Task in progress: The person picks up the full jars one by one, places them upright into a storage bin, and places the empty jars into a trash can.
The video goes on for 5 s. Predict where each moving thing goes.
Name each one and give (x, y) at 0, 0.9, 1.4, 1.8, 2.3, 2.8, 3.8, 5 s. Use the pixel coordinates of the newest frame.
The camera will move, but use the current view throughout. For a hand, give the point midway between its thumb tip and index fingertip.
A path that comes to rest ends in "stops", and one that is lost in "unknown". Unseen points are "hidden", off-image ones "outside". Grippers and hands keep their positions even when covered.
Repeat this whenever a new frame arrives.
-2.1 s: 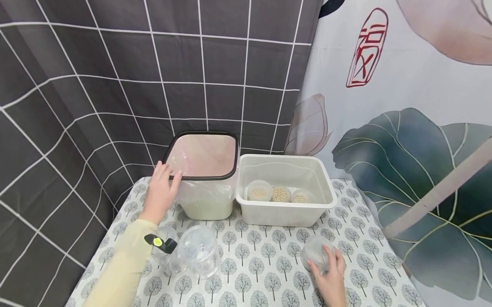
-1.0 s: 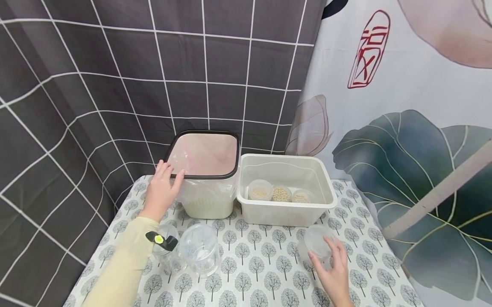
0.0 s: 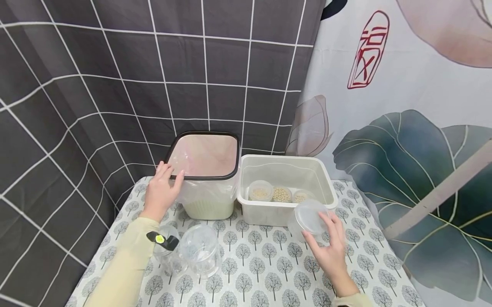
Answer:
small clear plastic jar: (307, 220) (275, 193) (262, 181) (250, 171) (240, 163) (228, 155) (216, 164) hidden
right hand: (313, 224) (279, 198) (266, 187) (255, 176) (243, 166) (230, 156) (219, 166) (223, 174)

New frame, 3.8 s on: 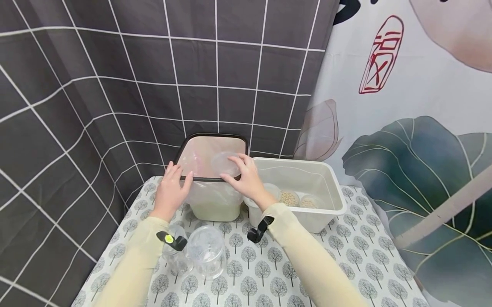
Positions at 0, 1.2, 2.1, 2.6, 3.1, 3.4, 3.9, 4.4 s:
right hand: (227, 168) (232, 176) (225, 201) (215, 226) (209, 244) (206, 247) (205, 253) (205, 254)

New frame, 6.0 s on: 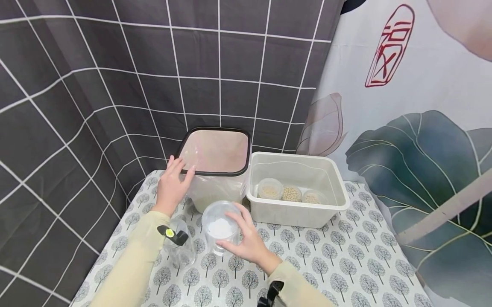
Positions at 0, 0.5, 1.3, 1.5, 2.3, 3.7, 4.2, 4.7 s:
wide clear plastic jar: (222, 227) (227, 217) (232, 202) (234, 196) (239, 172) (231, 140) (231, 148) (231, 152)
right hand: (223, 230) (229, 220) (236, 205) (239, 200) (246, 176) (234, 142) (235, 149) (234, 157)

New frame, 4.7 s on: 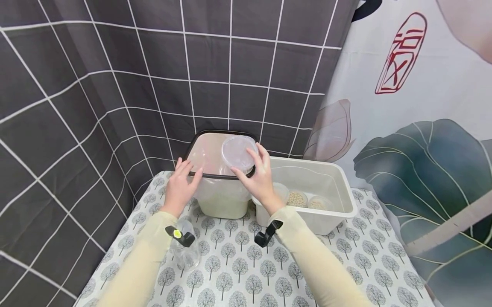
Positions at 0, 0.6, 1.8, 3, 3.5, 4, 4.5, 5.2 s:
tall clear plastic jar: (186, 244) (186, 244) (186, 244) (186, 244) (182, 241) (186, 238) (195, 234) (213, 227)
left hand: (199, 167) (199, 167) (201, 169) (166, 174) (161, 177) (163, 177) (180, 173) (199, 169)
right hand: (242, 160) (238, 171) (243, 171) (188, 228) (177, 239) (181, 236) (192, 231) (210, 222)

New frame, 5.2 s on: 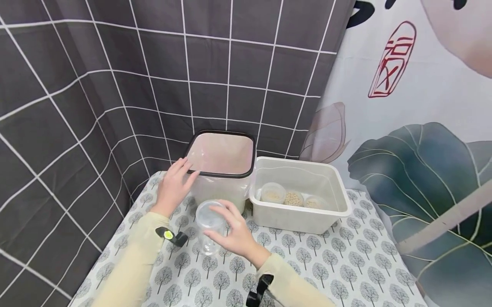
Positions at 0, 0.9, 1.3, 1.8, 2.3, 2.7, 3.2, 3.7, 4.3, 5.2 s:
tall clear plastic jar: (211, 226) (227, 212) (232, 205) (236, 197) (240, 182) (242, 171) (242, 154) (244, 146) (234, 158) (235, 162)
right hand: (209, 221) (227, 208) (234, 202) (238, 193) (243, 178) (246, 168) (247, 152) (248, 145) (236, 163) (239, 174)

